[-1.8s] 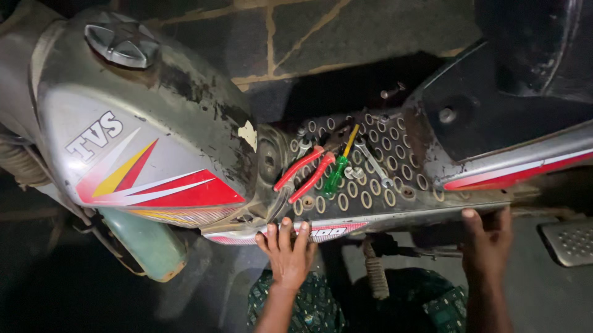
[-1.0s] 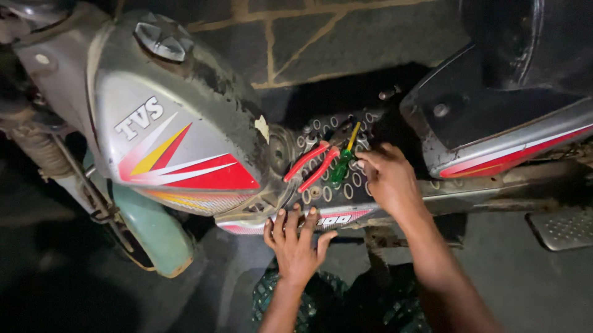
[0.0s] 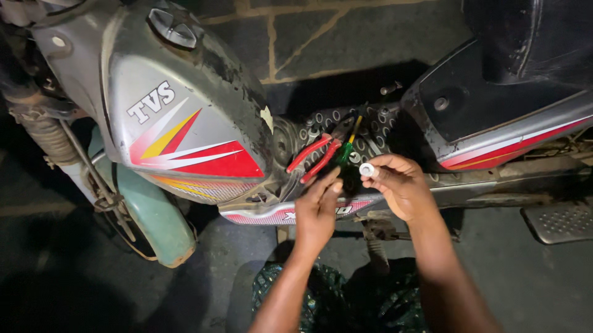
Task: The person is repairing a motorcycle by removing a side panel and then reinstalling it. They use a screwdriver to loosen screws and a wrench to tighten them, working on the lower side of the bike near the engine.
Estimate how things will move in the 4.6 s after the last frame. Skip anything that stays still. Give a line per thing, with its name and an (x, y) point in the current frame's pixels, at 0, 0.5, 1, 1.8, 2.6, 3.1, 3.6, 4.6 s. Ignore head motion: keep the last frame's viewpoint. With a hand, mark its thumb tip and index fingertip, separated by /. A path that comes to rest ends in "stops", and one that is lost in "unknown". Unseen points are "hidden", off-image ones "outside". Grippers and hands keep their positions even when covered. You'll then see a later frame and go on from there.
silver bolt with washer: (367, 170) (348, 188) (351, 192) (328, 177) (318, 182) stops
silver XL 100 side panel: (352, 207) (352, 207) (352, 207) (345, 209) (343, 211) (341, 212) (341, 211) (347, 213)
left hand: (338, 186)/(337, 171) (340, 190)/(341, 188) (342, 195)/(346, 188) (321, 217)/(309, 199) (320, 217)/(309, 198) (310, 205)/(301, 186) (309, 209)/(299, 186) (310, 203)/(302, 186)
right hand: (375, 170)/(370, 164) (354, 187)/(349, 181) (356, 191)/(351, 185) (338, 179)/(329, 172) (323, 185)/(316, 180) (324, 184)/(318, 180) (325, 182)/(313, 179) (320, 184)/(314, 176)

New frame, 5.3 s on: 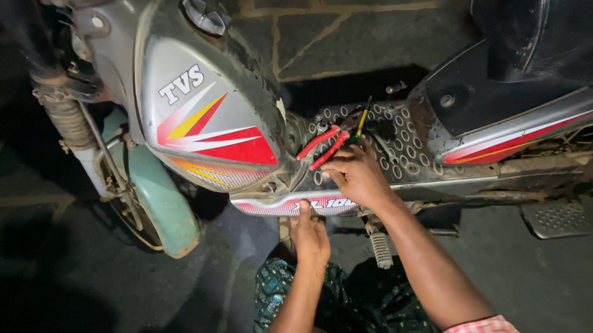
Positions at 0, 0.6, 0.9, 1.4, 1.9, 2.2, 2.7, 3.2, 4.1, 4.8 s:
left hand: (303, 202)/(300, 198) (304, 198)/(301, 192) (312, 203)/(307, 197) (311, 204)/(307, 198) (342, 207)/(318, 193) (339, 201)/(322, 185) (335, 206)/(322, 187) (337, 212)/(323, 194) (326, 204)/(320, 201) (325, 206)/(317, 203)
right hand: (327, 174)/(323, 169) (328, 171)/(317, 166) (328, 170)/(319, 165) (331, 171)/(328, 169) (332, 170)/(326, 170) (333, 171)/(327, 161) (332, 175)/(318, 165) (334, 171)/(325, 168) (324, 177)/(329, 170) (331, 177)/(335, 171)

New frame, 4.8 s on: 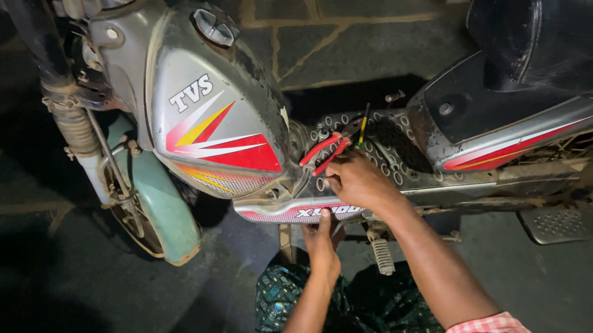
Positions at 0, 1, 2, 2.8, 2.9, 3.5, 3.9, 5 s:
silver bolt with washer: hidden hidden (359, 138) (363, 165) (367, 164) (391, 240) (395, 235) (412, 180)
left hand: (324, 212)/(316, 209) (330, 214)/(323, 192) (337, 211)/(324, 193) (346, 216)/(332, 196) (355, 224)/(347, 203) (391, 246)/(388, 235) (389, 240)/(394, 237) (387, 209)/(389, 193)
right hand: (330, 183)/(333, 177) (326, 183)/(324, 173) (360, 136)/(356, 126) (367, 161)/(361, 156) (373, 163)/(369, 158) (397, 243)/(394, 235) (405, 243)/(403, 234) (416, 181)/(413, 173)

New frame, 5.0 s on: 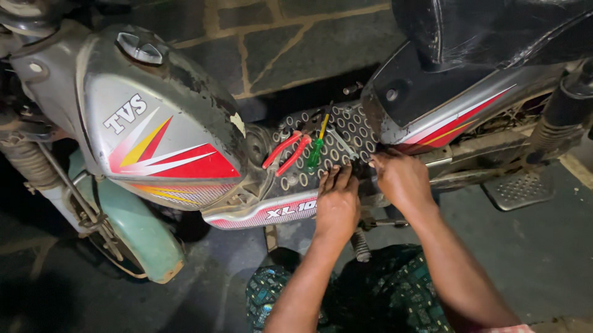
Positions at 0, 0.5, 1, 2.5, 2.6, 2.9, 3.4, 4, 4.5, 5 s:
silver bolt with washer: (372, 164) (371, 162) (365, 160) (369, 162) (370, 161) (370, 163) (369, 165) (363, 157) (364, 158) (358, 165)
silver XL 100 side panel: (314, 204) (314, 206) (315, 206) (330, 200) (330, 200) (330, 200) (330, 201) (309, 207) stops
left hand: (354, 195)/(353, 179) (351, 197)/(353, 184) (352, 199)/(353, 185) (356, 196)/(356, 201) (357, 197)/(356, 202) (356, 195)/(356, 198) (361, 201)/(365, 204) (358, 193)/(351, 175) stops
right hand: (376, 164)/(373, 157) (381, 167)/(372, 162) (377, 163)/(374, 160) (381, 166)/(372, 160) (382, 166)/(373, 160) (383, 168)/(372, 162) (384, 169)/(366, 165) (364, 163)/(372, 160) (373, 163)/(369, 158) (357, 164)/(374, 161)

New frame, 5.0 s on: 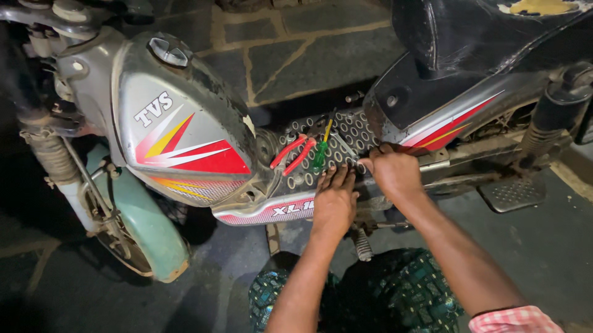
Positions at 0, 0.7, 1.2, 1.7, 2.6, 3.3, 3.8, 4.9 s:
silver XL 100 side panel: (311, 204) (342, 192) (331, 199) stops
left hand: (357, 195)/(352, 172) (331, 192)/(330, 183) (301, 183)/(298, 177) (303, 184)/(299, 176) (302, 184)/(297, 175) (301, 182)/(297, 176) (300, 179)/(296, 177) (300, 177)/(296, 176)
right hand: (360, 162)/(376, 160) (380, 166)/(373, 162) (370, 162)/(379, 162) (368, 162)/(378, 161) (374, 161)/(374, 155) (368, 161)/(377, 158) (371, 161)/(377, 159) (372, 158)/(376, 156)

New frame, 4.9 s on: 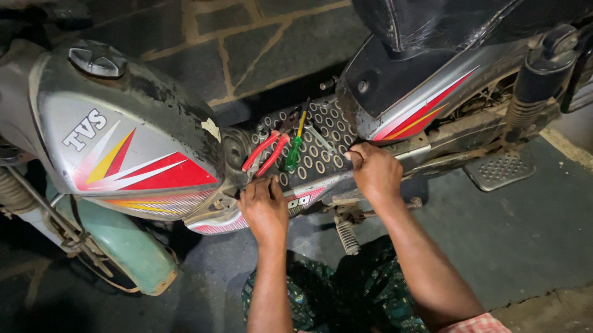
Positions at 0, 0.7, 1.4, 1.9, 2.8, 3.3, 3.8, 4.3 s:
left hand: (275, 181)/(271, 179) (273, 191)/(267, 174) (277, 196)/(267, 188) stops
right hand: (349, 152)/(353, 150) (352, 158)/(354, 148) (277, 181)/(272, 180) (270, 182)/(272, 175) (271, 182)/(271, 172) (272, 181)/(274, 175) stops

